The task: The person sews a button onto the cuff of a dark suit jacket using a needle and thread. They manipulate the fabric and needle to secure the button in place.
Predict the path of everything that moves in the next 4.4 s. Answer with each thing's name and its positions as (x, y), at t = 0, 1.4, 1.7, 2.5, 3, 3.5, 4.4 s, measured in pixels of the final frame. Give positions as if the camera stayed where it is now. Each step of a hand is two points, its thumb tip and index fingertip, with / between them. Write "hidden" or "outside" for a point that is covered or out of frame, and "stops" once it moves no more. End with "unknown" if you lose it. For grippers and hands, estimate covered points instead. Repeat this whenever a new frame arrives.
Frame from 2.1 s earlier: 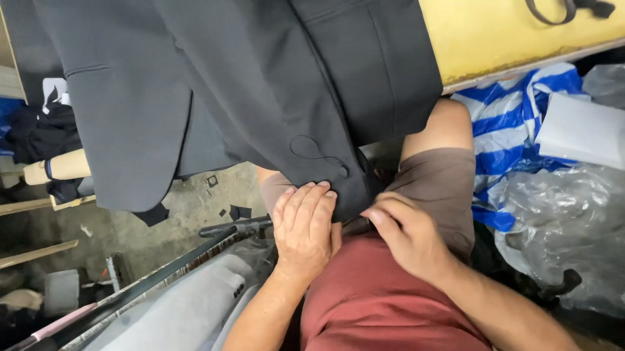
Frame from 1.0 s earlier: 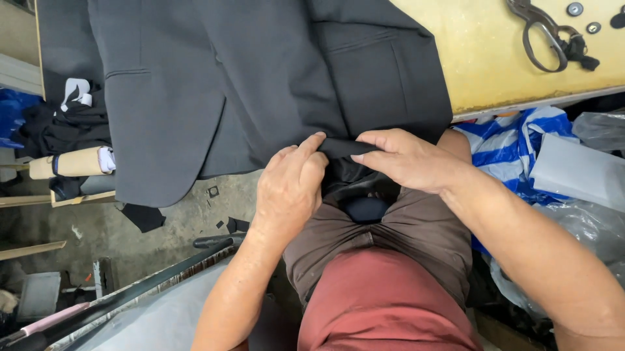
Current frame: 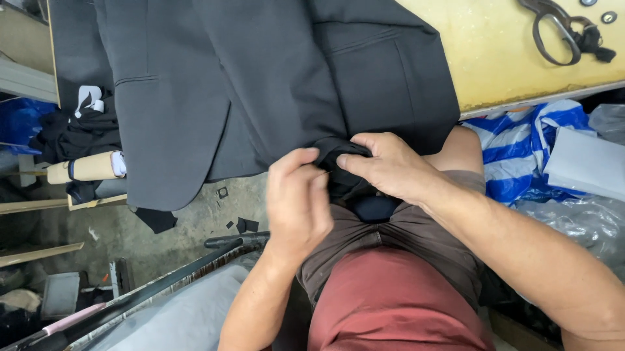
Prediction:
dark suit jacket: (278, 83) (279, 95) (282, 115) (285, 117) (281, 120) (281, 128) (280, 122)
left hand: (317, 176)/(323, 173) (359, 251)/(370, 241) (327, 244)/(336, 249) (343, 203)/(351, 195) (341, 206)/(350, 201) (340, 210)/(349, 205) (335, 210)/(340, 202)
right hand: (340, 164)/(336, 169) (389, 200)/(357, 177) (382, 194)/(365, 195) (352, 192)/(347, 178) (349, 190)/(343, 180) (363, 195)/(356, 184) (370, 209)/(369, 176)

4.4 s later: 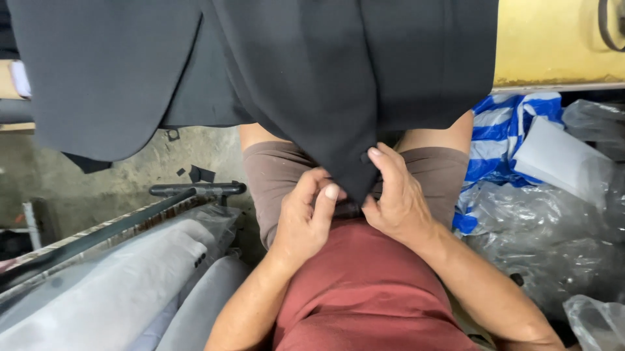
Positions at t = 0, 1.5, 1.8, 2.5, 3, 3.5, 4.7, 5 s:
dark suit jacket: (273, 63) (275, 12) (267, 9) (269, 14) (273, 20) (272, 17) (270, 18) (272, 23)
sewing needle with black thread: hidden hidden hidden hidden hidden (122, 316) (253, 193) (291, 155)
left hand: (331, 186)/(336, 175) (319, 130)/(327, 107) (307, 109)/(314, 90) (328, 185)/(304, 169) (260, 219)/(274, 214) (116, 333)/(133, 318) (225, 190)/(233, 169) (287, 167)/(290, 160)
right hand: (365, 186)/(374, 149) (362, 122)/(340, 131) (345, 157)/(335, 155) (318, 132)/(305, 140) (316, 123)/(306, 131) (313, 123)/(304, 130) (305, 132)/(305, 132) (310, 137)/(302, 121)

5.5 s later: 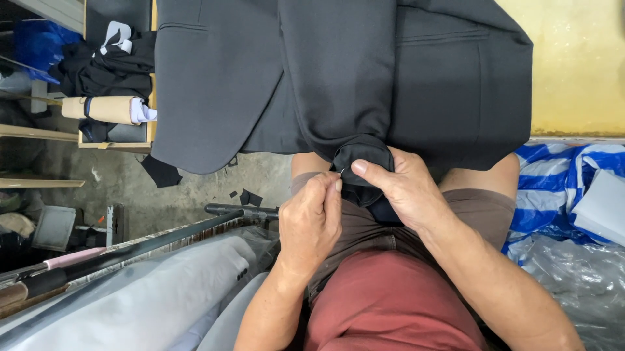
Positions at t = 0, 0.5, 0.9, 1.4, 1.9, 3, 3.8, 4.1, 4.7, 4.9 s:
sewing needle with black thread: (342, 173) (342, 174) (343, 179) (345, 175) (343, 180) (339, 184) (342, 183) (334, 186) (335, 200) hidden
left hand: (337, 182)/(338, 180) (337, 181)/(339, 181) (337, 183)/(337, 187) (338, 177)/(341, 180) (335, 187)/(337, 186) (333, 191)/(338, 188) (336, 188)/(339, 190) (327, 194)/(329, 194) (338, 212)/(329, 207) (351, 234)/(342, 237)
right hand: (354, 166)/(348, 153) (356, 165)/(350, 155) (355, 168)/(349, 160) (356, 168)/(352, 161) (355, 168)/(350, 158) (358, 173)/(353, 161) (357, 178)/(352, 167) (356, 174)/(350, 160) (349, 176)/(346, 174) (347, 179)/(356, 187)

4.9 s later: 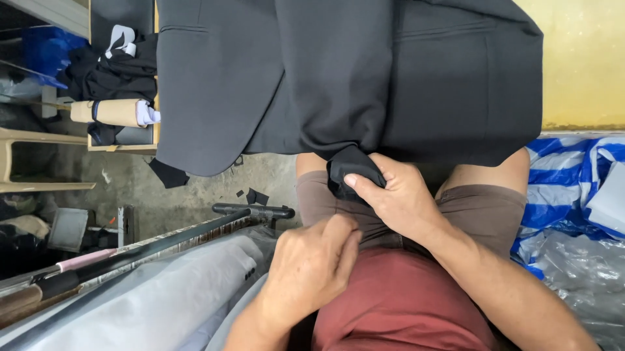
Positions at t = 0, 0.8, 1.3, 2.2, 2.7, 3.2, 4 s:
dark suit jacket: (338, 73) (340, 75) (344, 76) (346, 85) (341, 82) stops
left hand: (355, 235)/(346, 237) (298, 196)/(303, 180) (342, 179)/(342, 181) (163, 346)/(212, 306) (328, 175)/(341, 167) (336, 163)/(341, 164) (335, 193)/(334, 187)
right hand: (351, 178)/(360, 186) (356, 180)/(353, 183) (352, 178)/(352, 184) (351, 174)/(363, 187) (370, 171)/(356, 176) (376, 162)/(354, 167) (377, 169)/(365, 173)

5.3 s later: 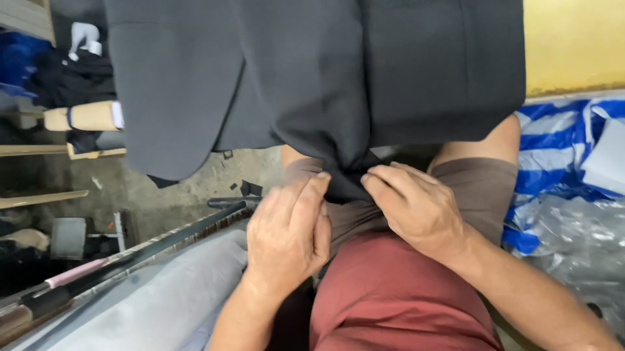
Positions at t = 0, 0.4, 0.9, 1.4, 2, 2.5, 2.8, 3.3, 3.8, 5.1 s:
dark suit jacket: (308, 70) (310, 89) (310, 93) (306, 87) (308, 85) (314, 71) stops
left hand: (323, 203)/(328, 177) (339, 212)/(343, 203) (337, 211)/(342, 203) (357, 221)/(350, 199) (358, 215)/(357, 207) (364, 200)/(365, 186) (376, 197)/(372, 187) (377, 198)/(373, 189) (375, 203)/(378, 199) (342, 287)/(359, 274)
right hand: (373, 187)/(359, 179) (377, 201)/(374, 204) (379, 193)/(373, 188) (385, 206)/(373, 192) (405, 202)/(381, 223) (406, 177)/(383, 167) (401, 181)/(384, 166) (388, 182)/(371, 164) (392, 198)/(384, 181) (398, 174)/(366, 160)

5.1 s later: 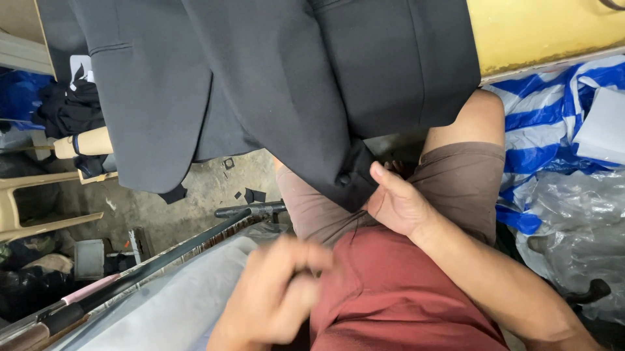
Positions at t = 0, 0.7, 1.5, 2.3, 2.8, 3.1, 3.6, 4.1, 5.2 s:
dark suit jacket: (278, 80) (260, 49) (246, 55) (254, 60) (245, 64) (257, 59) (258, 63) (257, 67) (264, 63)
left hand: (311, 276)/(328, 263) (215, 32)/(230, 31) (326, 76)/(298, 30) (329, 99)/(314, 68) (380, 167)/(368, 146) (370, 201)/(374, 204) (347, 126)/(348, 80) (368, 172)/(350, 148) (297, 222)/(298, 220)
right hand: (373, 166)/(344, 156) (400, 130)/(390, 146) (363, 117)/(358, 87) (389, 131)/(392, 147) (366, 120)/(359, 104) (379, 126)/(376, 108) (381, 131)/(381, 106) (383, 128)/(372, 109) (374, 133)/(366, 116)

